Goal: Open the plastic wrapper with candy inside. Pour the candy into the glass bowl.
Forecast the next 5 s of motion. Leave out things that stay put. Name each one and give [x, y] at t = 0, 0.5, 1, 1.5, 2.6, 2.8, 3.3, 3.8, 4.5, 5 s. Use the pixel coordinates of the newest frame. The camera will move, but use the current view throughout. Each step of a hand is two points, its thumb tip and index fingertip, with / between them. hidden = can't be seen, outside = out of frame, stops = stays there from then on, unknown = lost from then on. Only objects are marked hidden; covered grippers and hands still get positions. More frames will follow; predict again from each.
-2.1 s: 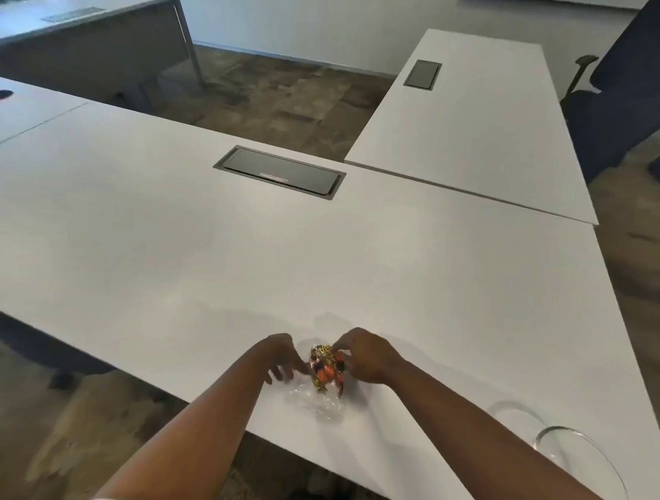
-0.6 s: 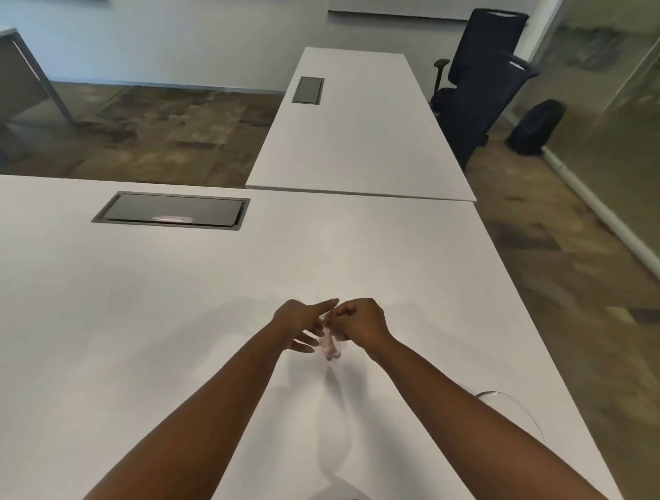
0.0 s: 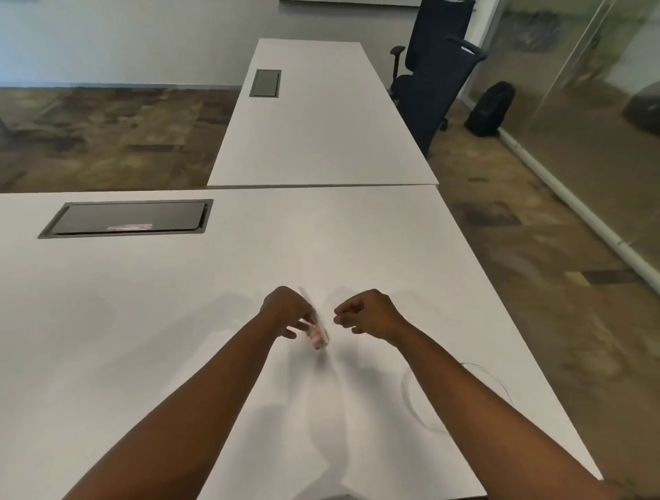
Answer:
clear plastic bag: [316, 326] [323, 326] [318, 328] [312, 330] [318, 322] [322, 316] [329, 312] [332, 300] [333, 297] [338, 291]
bunch of orange and gold wrapped candies: [319, 337] [325, 338] [319, 341] [314, 342] [321, 335] [324, 330] [330, 327] [339, 321] [330, 310] [333, 300]
clear glass bowl: [472, 398] [476, 406] [433, 376] [381, 347] [373, 347] stops
left hand: [311, 318]/[315, 319] [316, 316]/[319, 318] [313, 310]/[314, 322] [303, 318]/[307, 323] [318, 301]/[313, 310] [326, 292]/[318, 306] [333, 283]/[324, 306] [326, 277]/[329, 289] [317, 279]/[317, 289] [328, 262]/[336, 271]
right hand: [335, 321]/[336, 314] [475, 389]/[465, 372] [448, 361]/[440, 370] [403, 344]/[398, 345] [308, 316]/[317, 307] [314, 312]/[320, 305] [329, 293]/[327, 306] [331, 290]/[328, 296] [353, 283]/[349, 287] [362, 268]/[349, 280]

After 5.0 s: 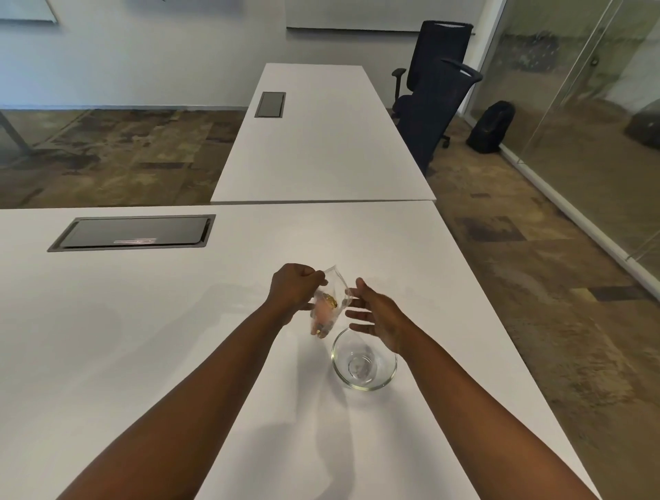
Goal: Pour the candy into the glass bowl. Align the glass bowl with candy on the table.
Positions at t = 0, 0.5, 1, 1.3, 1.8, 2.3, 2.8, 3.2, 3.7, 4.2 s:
clear plastic bag: [328, 303] [358, 304] [375, 337] [372, 337] [366, 333] [365, 331] [365, 327] [327, 303] [298, 359] [304, 386]
bunch of orange and gold wrapped candies: [324, 312] [373, 316] [384, 340] [378, 343] [367, 351] [363, 363] stops
left hand: [319, 276]/[326, 284] [341, 285]/[331, 287] [347, 331]/[348, 332] [343, 336]/[343, 333] [339, 348]/[338, 345] [340, 346]/[340, 344] [347, 347]/[343, 334] [319, 320]/[324, 322] [292, 373]/[293, 373] [294, 400]/[296, 402]
right hand: [353, 282]/[341, 293] [371, 319]/[362, 311] [385, 351]/[379, 330] [381, 346]/[379, 327] [390, 337]/[382, 328] [383, 334]/[378, 326] [377, 322]/[373, 316] [371, 297]/[378, 285] [389, 348]/[387, 355] [387, 359]/[385, 352]

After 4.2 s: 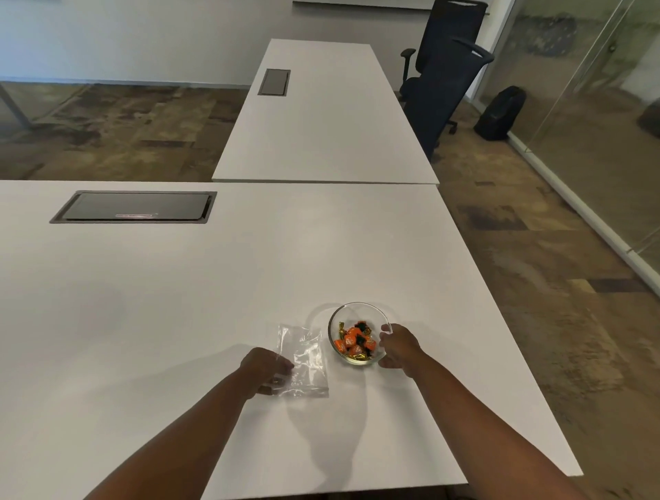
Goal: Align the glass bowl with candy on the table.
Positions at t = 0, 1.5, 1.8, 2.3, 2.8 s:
bunch of orange and gold wrapped candies: [356, 341] [330, 269] [330, 247] stops
clear glass bowl: [360, 334] [332, 261] [332, 240] stops
left hand: [290, 370]/[292, 372] [307, 253]/[319, 263] [307, 233]/[317, 244] stops
right hand: [382, 335]/[380, 329] [356, 257]/[350, 261] [356, 241]/[351, 241] stops

